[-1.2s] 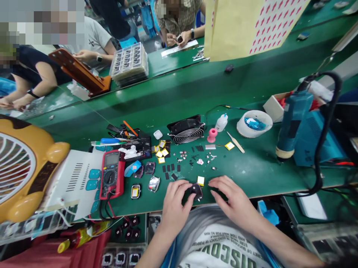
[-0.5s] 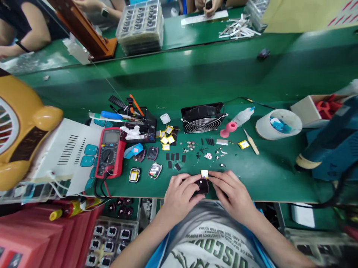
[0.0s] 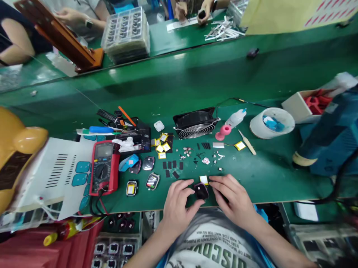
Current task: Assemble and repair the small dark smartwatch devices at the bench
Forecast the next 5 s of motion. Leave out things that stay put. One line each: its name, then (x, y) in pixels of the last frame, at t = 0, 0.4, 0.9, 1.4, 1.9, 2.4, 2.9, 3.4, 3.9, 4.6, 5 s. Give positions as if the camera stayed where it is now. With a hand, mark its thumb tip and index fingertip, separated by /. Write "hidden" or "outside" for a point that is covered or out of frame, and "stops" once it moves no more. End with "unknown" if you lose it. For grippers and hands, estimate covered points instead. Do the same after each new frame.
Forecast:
dark smartwatch body with attached battery: (201, 191) (203, 192) (201, 193) (205, 196) (205, 197) (207, 198) stops
left hand: (200, 197)/(196, 193) (201, 196)/(200, 184) (197, 196)/(202, 189) (209, 197)/(202, 187) (212, 201)/(202, 189) (215, 202)/(203, 191) (214, 201)/(203, 190) (215, 202)/(204, 188) (215, 201)/(204, 188) (215, 204)/(204, 190) (215, 204)/(205, 191)
right hand: (216, 189)/(201, 185) (216, 190)/(200, 187) (215, 194)/(204, 198) (211, 201)/(207, 203) (209, 206)/(207, 199) (212, 200)/(207, 200) (214, 202)/(209, 204) (213, 202)/(210, 208) (210, 200)/(210, 207) (208, 202)/(210, 206) (208, 207)/(211, 206)

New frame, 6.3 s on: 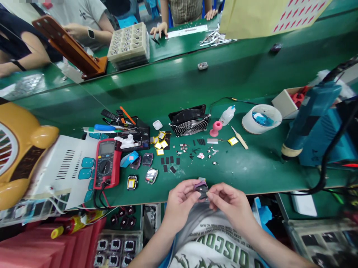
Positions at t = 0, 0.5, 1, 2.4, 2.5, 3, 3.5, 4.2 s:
dark smartwatch body with attached battery: (202, 191) (202, 191) (200, 188) (193, 185) (193, 185) (193, 185) (188, 183) (191, 180)
left hand: (207, 192)/(201, 183) (207, 193)/(201, 183) (202, 189)/(195, 184) (192, 187)/(195, 179) (193, 187)/(195, 178) (191, 195)/(195, 177) (188, 192)/(189, 176) (184, 172)/(185, 175)
right hand: (201, 198)/(207, 198) (200, 194)/(209, 199) (198, 193)/(204, 195) (215, 198)/(220, 205) (215, 196)/(219, 203) (209, 190)/(208, 197) (212, 189)/(209, 196) (213, 185)/(207, 193)

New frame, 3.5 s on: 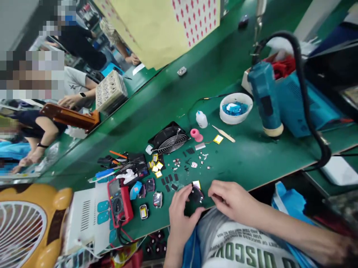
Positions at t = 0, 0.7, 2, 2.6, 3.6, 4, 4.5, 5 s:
dark smartwatch body with attached battery: (196, 195) (195, 193) (197, 194) (199, 195) (198, 196) (196, 197) (200, 199) (200, 203)
left hand: (199, 204)/(194, 188) (185, 187)/(189, 189) (194, 199)/(193, 189) (202, 200)/(196, 190) (199, 199)/(200, 190) (196, 197)/(197, 190) (207, 204)/(201, 192) (205, 204)/(200, 192)
right hand: (217, 196)/(214, 206) (216, 192)/(212, 202) (214, 192)/(213, 203) (214, 193)/(215, 204) (215, 195)/(217, 204) (213, 202)/(215, 210) (197, 210)/(206, 205) (198, 211)/(203, 204)

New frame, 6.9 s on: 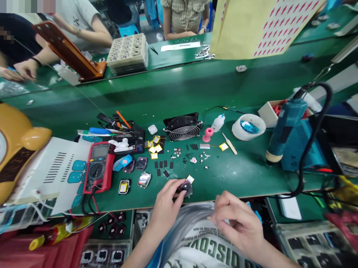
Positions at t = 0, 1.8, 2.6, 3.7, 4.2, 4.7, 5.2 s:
left hand: (186, 190)/(188, 183) (185, 199)/(191, 202) (201, 233)/(203, 247) (195, 227)/(203, 246) (195, 227)/(203, 245) (197, 226)/(202, 247) (202, 243)/(207, 259)

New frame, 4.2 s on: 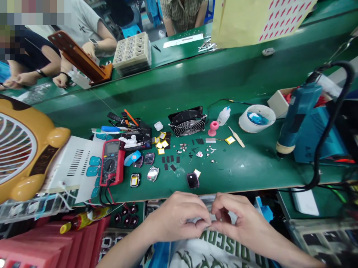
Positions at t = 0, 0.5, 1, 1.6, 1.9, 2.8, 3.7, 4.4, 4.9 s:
left hand: (202, 216)/(210, 232) (204, 216)/(209, 234) (209, 231)/(214, 245) (211, 228)/(212, 241) (206, 220)/(206, 231) (206, 221)/(210, 232) (202, 222)/(211, 235) (204, 225)/(211, 237) (206, 226)/(209, 238)

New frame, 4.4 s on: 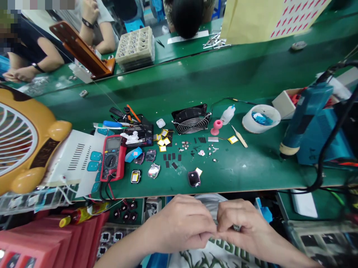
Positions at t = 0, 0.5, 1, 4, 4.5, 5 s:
left hand: (204, 223)/(212, 235) (207, 224)/(210, 236) (203, 216)/(206, 226) (206, 220)/(210, 236) (205, 222)/(209, 239) unknown
right hand: (207, 243)/(221, 242) (206, 245)/(220, 242) (203, 234)/(218, 237) unknown

